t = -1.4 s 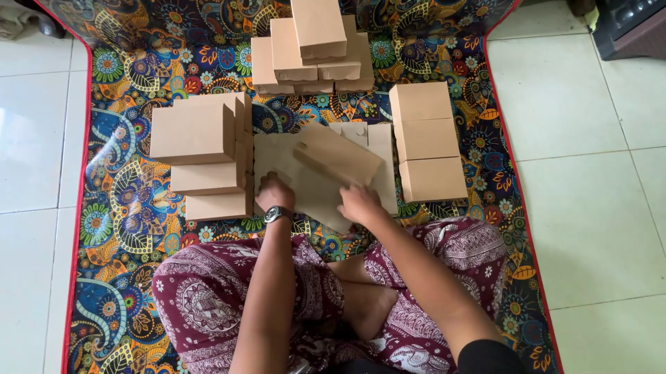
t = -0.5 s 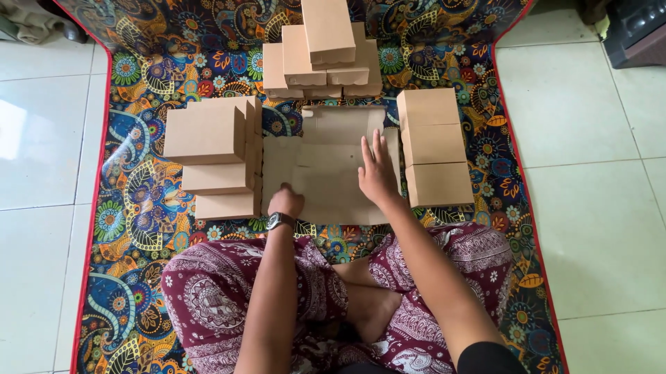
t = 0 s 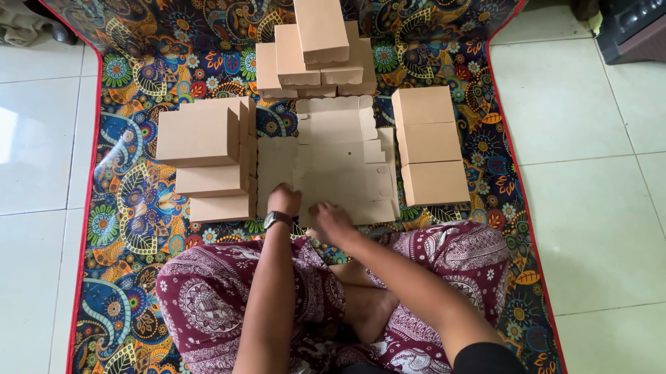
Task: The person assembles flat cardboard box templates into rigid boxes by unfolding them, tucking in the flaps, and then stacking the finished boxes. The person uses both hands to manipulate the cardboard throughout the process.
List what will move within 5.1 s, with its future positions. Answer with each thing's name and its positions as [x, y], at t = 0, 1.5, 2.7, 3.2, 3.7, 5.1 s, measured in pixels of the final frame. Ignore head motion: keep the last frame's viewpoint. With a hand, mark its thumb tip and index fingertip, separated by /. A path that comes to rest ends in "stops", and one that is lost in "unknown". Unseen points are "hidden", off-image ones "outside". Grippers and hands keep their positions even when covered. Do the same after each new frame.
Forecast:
left hand: [299, 192]/[293, 192] [319, 192]/[315, 178] [326, 191]/[316, 176] [324, 190]/[314, 177] [329, 190]/[319, 179] [295, 188]/[290, 174]
right hand: [316, 232]/[317, 217] [329, 195]/[326, 190] [333, 193]/[330, 189] [332, 191]/[329, 189] [333, 190]/[330, 183] [366, 188]/[379, 180]

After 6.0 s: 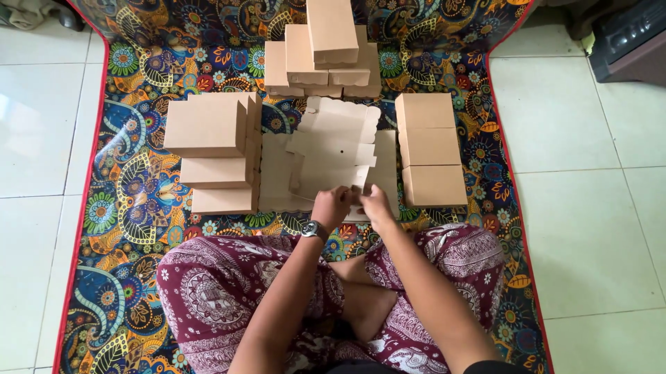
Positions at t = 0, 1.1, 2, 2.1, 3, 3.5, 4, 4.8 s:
brown cardboard folding box: [333, 154] [335, 153] [344, 155] [351, 159] [353, 155] [349, 158] [355, 159] [354, 162]
left hand: [350, 194]/[349, 195] [350, 201]/[356, 190] [350, 191]/[336, 157] [357, 197]/[345, 163] [323, 175]/[326, 177] [323, 175]/[323, 178] [325, 175]/[325, 180] [331, 175]/[329, 180]
right hand: [352, 191]/[361, 188] [354, 194]/[355, 193] [367, 155]/[367, 152] [359, 158]/[364, 149] [335, 179]/[333, 175] stops

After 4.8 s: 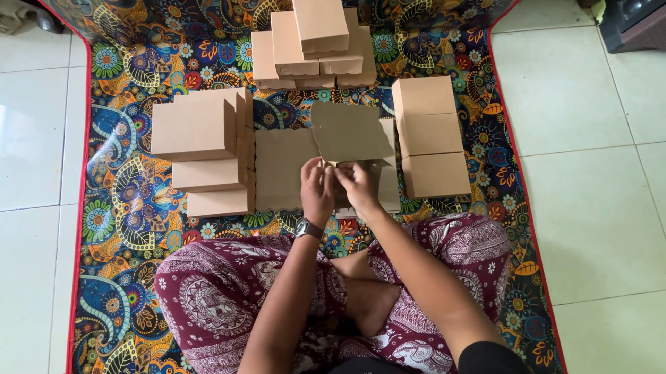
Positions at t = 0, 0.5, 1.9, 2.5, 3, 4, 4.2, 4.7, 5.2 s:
brown cardboard folding box: [353, 153] [355, 158] [321, 160] [312, 159] [315, 162] [325, 165] [338, 161] [331, 167] [356, 178]
left hand: [330, 168]/[328, 173] [342, 174]/[333, 165] [317, 173]/[313, 155] [336, 177]/[335, 161] [341, 177]/[343, 170] [346, 185]/[350, 172] [333, 177]/[326, 161] [288, 163]/[284, 153] [339, 171]/[343, 167]
right hand: [334, 170]/[334, 168] [339, 173]/[336, 173] [328, 195]/[343, 190] [351, 178]/[349, 179] [351, 176]/[351, 182] [340, 178]/[352, 170] [355, 171]/[365, 162] [363, 177]/[388, 152] [366, 162]/[365, 164]

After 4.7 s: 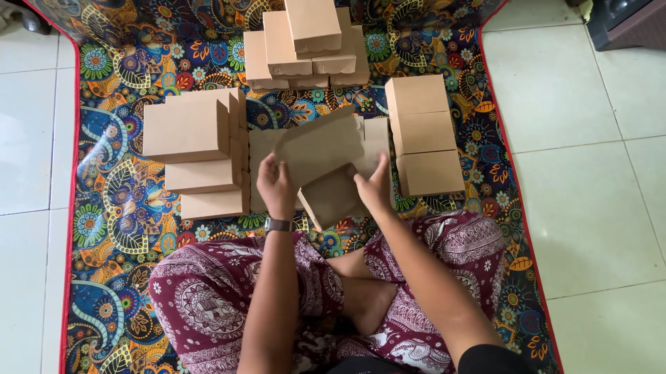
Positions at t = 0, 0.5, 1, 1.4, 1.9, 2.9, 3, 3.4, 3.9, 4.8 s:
brown cardboard folding box: [325, 166] [350, 177] [348, 167] [348, 167] [347, 168] [350, 164] [349, 164] [352, 161] [352, 163] [343, 174]
left hand: [282, 163]/[278, 153] [333, 171]/[337, 166] [331, 169]/[332, 168] [331, 169]/[332, 169] [332, 170]/[333, 167] [351, 178]/[332, 155] [347, 175]/[332, 154] [344, 175]/[337, 156] [350, 180]/[336, 156] [311, 163]/[296, 140]
right hand: [358, 176]/[382, 151] [359, 161]/[359, 163] [342, 169]/[341, 170] [340, 170]/[341, 173] [340, 170]/[342, 174] [345, 175]/[344, 171] [340, 173]/[342, 171] [344, 167]/[343, 162] [346, 179]/[344, 168] [371, 156]/[372, 163]

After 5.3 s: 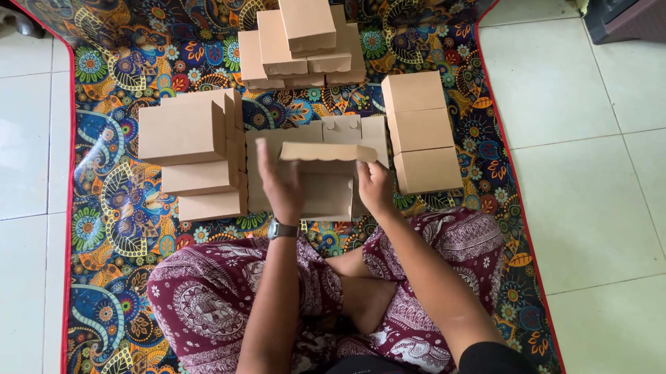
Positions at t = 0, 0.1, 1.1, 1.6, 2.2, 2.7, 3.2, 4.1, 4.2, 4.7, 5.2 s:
brown cardboard folding box: [327, 181] [329, 174] [315, 170] [314, 166] [317, 161] [327, 163] [318, 159] [321, 172] stops
left hand: [295, 161]/[262, 145] [312, 163]/[274, 151] [334, 176]/[331, 168] [336, 176]/[334, 166] [359, 181]/[340, 158] [295, 159]/[264, 133] [277, 150]/[279, 135] [288, 184]/[293, 173] [290, 189]/[293, 176] [311, 199]/[301, 170] [320, 200]/[306, 167]
right hand: [362, 163]/[357, 166] [365, 162]/[360, 166] [341, 169]/[342, 172] [341, 170]/[342, 172] [340, 166]/[347, 162] [358, 163]/[364, 146] [356, 159]/[354, 144] [355, 183]/[345, 172] [354, 183]/[343, 174] [349, 189]/[338, 179] [336, 199]/[333, 182]

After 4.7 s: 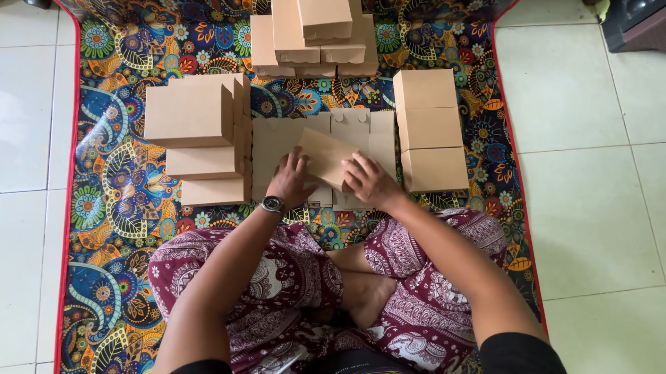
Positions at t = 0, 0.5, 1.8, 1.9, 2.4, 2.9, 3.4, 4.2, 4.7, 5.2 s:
brown cardboard folding box: [327, 159] [328, 161] [327, 173] [327, 173] [327, 169] [325, 154] [334, 160] [338, 160] [335, 173] [411, 91]
left hand: [315, 188]/[307, 158] [324, 189]/[312, 154] [338, 189]/[319, 157] [338, 188]/[319, 156] [341, 183]/[319, 145] [290, 137]/[276, 121] [327, 183]/[307, 134] [336, 171]/[309, 135] [316, 164]/[314, 129] [317, 166]/[309, 146]
right hand: [353, 180]/[343, 168] [340, 189]/[338, 171] [344, 183]/[343, 157] [344, 182]/[343, 156] [329, 197]/[344, 154] [342, 180]/[356, 140] [365, 181]/[362, 137] [364, 176]/[373, 135] [358, 164]/[371, 137] [438, 89]/[448, 91]

